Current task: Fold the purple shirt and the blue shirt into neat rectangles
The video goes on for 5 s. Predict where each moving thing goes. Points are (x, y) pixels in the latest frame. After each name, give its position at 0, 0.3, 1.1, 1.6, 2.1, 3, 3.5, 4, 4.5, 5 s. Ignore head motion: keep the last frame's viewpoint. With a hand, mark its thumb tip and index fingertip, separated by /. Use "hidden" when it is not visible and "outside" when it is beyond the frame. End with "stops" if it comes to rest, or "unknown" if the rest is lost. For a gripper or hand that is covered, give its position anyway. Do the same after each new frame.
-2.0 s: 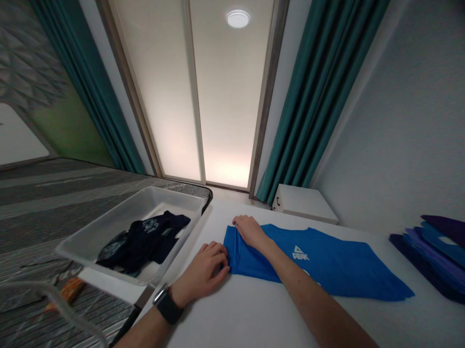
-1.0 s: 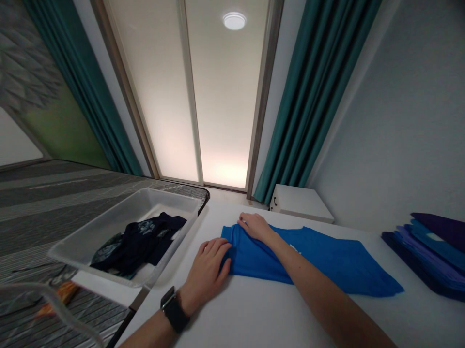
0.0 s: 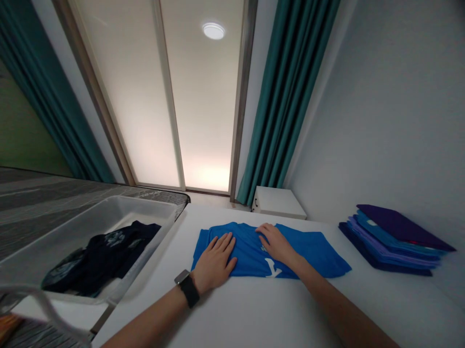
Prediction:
blue T-shirt with white logo: (266, 251) (264, 254) (261, 266) (262, 265) (262, 265) (252, 266) (244, 264) (245, 262) stops
left hand: (237, 259)/(238, 240) (232, 263)/(236, 243) (225, 254)/(228, 236) (215, 233)/(213, 235) (221, 236)/(224, 229) (232, 257)/(233, 239) (298, 252)/(304, 247) (311, 247)/(307, 249) (305, 243)/(303, 243) (288, 239)/(295, 236)
right hand: (260, 235)/(255, 232) (266, 254)/(262, 240) (291, 241)/(292, 242) (294, 240)/(293, 242) (297, 240)/(293, 236) (272, 269)/(269, 249) (331, 273)/(314, 260) (342, 281)/(330, 264) (332, 290)/(321, 275) (334, 284)/(319, 277)

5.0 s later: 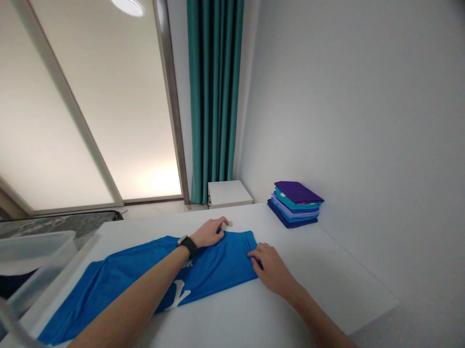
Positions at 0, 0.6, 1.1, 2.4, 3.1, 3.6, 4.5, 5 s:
blue T-shirt with white logo: (171, 271) (175, 270) (175, 272) (184, 269) stops
left hand: (221, 231)/(228, 226) (217, 230)/(218, 225) (205, 227)/(206, 225) (147, 244)/(152, 238) (121, 257)/(127, 250) (118, 253)/(123, 250) (112, 254)/(114, 254) (116, 252)/(115, 253)
right hand: (254, 258)/(245, 256) (227, 268)/(226, 246) (227, 259)/(228, 242) (226, 245)/(227, 232) (231, 239)/(229, 239) (235, 234)/(232, 230) stops

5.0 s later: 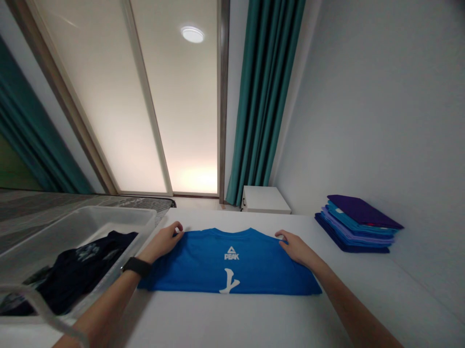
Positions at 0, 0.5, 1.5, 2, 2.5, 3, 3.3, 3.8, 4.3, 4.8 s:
left hand: (183, 231)/(182, 232) (177, 233)/(179, 238) (166, 265)/(169, 262) (181, 281)/(192, 276) (180, 272)/(187, 270) (195, 231)/(188, 241) (192, 239)/(189, 240) (190, 233)/(178, 242) (185, 234)/(184, 235) (196, 233)/(198, 234)
right hand: (282, 241)/(274, 236) (285, 244)/(278, 245) (290, 269)/(294, 276) (270, 284)/(258, 275) (269, 260)/(264, 263) (265, 237)/(260, 242) (273, 246)/(272, 247) (280, 244)/(286, 247) (281, 243)/(278, 244) (285, 242)/(280, 242)

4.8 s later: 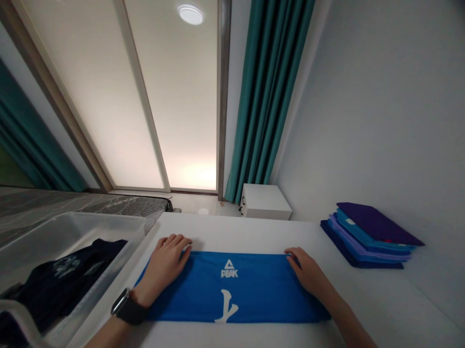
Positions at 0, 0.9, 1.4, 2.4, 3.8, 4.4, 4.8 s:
left hand: (190, 247)/(192, 246) (275, 261)/(273, 258) (276, 259)/(269, 255) (274, 260)/(266, 257) (235, 262)/(235, 259) (204, 253)/(199, 258) (173, 258)/(175, 258)
right hand: (290, 257)/(284, 255) (296, 261)/(290, 257) (291, 254)/(285, 253) (293, 257)/(285, 252) (248, 259)/(248, 258) (247, 256)/(249, 259) (215, 265)/(216, 260)

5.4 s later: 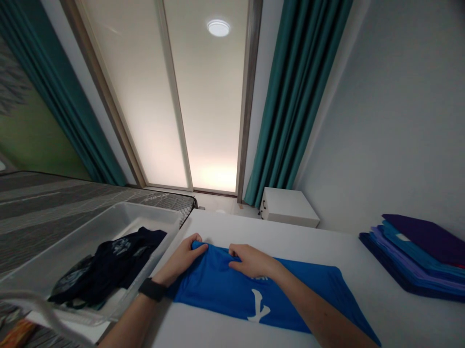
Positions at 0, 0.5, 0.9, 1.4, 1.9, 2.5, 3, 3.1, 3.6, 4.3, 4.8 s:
blue T-shirt with white logo: (257, 287) (258, 287) (257, 286) (259, 285) (258, 284) (259, 275) (258, 266) stops
left hand: (209, 243)/(200, 247) (205, 243)/(203, 242) (203, 243)/(201, 249) (198, 246)/(199, 247) (199, 246)/(198, 247) (203, 238)/(203, 240) (204, 233)/(204, 235) (204, 233)/(204, 235) (205, 232)/(204, 231) (265, 266)/(266, 246) (235, 251)/(235, 235)
right hand: (231, 266)/(230, 261) (237, 261)/(236, 261) (242, 256)/(243, 258) (260, 258)/(262, 260) (275, 256)/(277, 262) (295, 254)/(297, 261) (304, 248)/(305, 254) (305, 247)/(306, 253) (308, 245)/(305, 250) (269, 266)/(267, 246) (268, 266)/(268, 245)

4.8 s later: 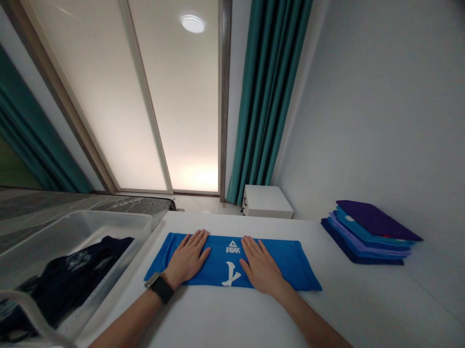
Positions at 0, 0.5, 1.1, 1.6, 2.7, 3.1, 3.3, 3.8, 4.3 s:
left hand: (209, 249)/(210, 234) (197, 246)/(197, 233) (197, 243)/(197, 230) (221, 252)/(219, 234) (232, 263)/(239, 241) (217, 250)/(225, 234) (210, 251)/(216, 234) (207, 278)/(224, 259) (203, 304)/(227, 282)
right hand: (240, 259)/(241, 240) (259, 253)/(263, 236) (272, 249)/(276, 235) (272, 250)/(277, 236) (262, 251)/(269, 236) (262, 252)/(272, 238) (263, 245)/(270, 232) unknown

